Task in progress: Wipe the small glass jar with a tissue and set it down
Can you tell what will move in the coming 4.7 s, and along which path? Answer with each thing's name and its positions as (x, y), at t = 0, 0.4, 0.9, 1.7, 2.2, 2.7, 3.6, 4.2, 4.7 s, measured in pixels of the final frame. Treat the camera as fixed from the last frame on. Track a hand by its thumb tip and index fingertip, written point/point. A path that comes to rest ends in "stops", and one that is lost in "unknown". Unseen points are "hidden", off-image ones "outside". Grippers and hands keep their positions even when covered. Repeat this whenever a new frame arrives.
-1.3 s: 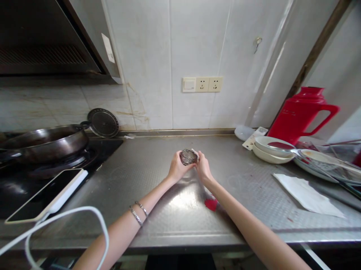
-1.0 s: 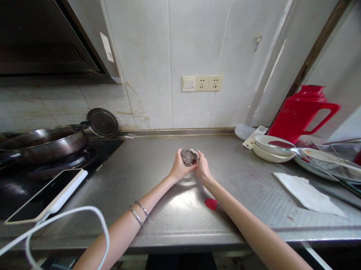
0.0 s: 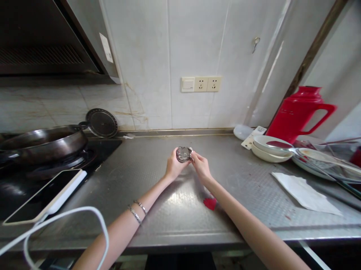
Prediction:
small folded white tissue: (191, 151) (189, 154) (192, 150) (193, 155) (183, 167) (193, 141) (190, 149) (179, 150) (182, 147)
left hand: (190, 161)/(180, 148) (187, 158)/(176, 145) (189, 160)/(180, 147) (186, 156)/(176, 144) (186, 156)/(176, 144) (188, 161)/(180, 146) (191, 162)/(182, 147) stops
right hand: (191, 153)/(187, 153) (189, 155)/(187, 152) (193, 153)/(195, 149) (193, 157)/(195, 150) (186, 168)/(182, 157) (196, 146)/(192, 143) (204, 157)/(187, 152) (185, 162)/(174, 157) (192, 155)/(178, 152)

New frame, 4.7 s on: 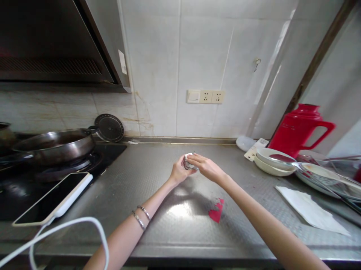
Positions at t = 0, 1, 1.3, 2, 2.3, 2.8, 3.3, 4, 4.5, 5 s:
small glass jar: (190, 162) (188, 159) (192, 161) (198, 165) (203, 165) (236, 167) (258, 179) (258, 185) (259, 188) (259, 189)
small folded white tissue: (188, 156) (195, 177) (197, 184) stops
left hand: (198, 172)/(191, 155) (194, 168)/(185, 153) (196, 171)/(189, 155) (201, 178)/(196, 157) (206, 180)/(203, 162) (242, 184)/(232, 162) (264, 197)/(251, 173) (266, 203)/(252, 179) (267, 205)/(253, 181) (268, 207)/(253, 183)
right hand: (197, 165)/(184, 161) (205, 174)/(193, 170) (201, 177)/(200, 160) (202, 177)/(197, 160) (208, 177)/(204, 162) (245, 184)/(237, 162) (268, 198)/(257, 174) (270, 203)/(258, 180) (270, 205)/(258, 181) (270, 206)/(258, 182)

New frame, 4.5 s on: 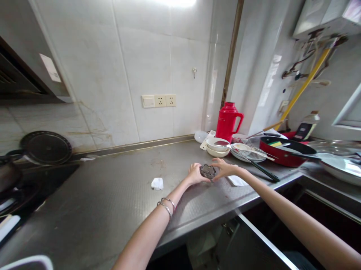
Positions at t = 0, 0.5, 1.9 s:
left hand: (212, 184)/(203, 168) (212, 184)/(204, 169) (191, 171)/(183, 161)
right hand: (214, 183)/(208, 167) (214, 184)/(208, 167) (213, 164)/(205, 151)

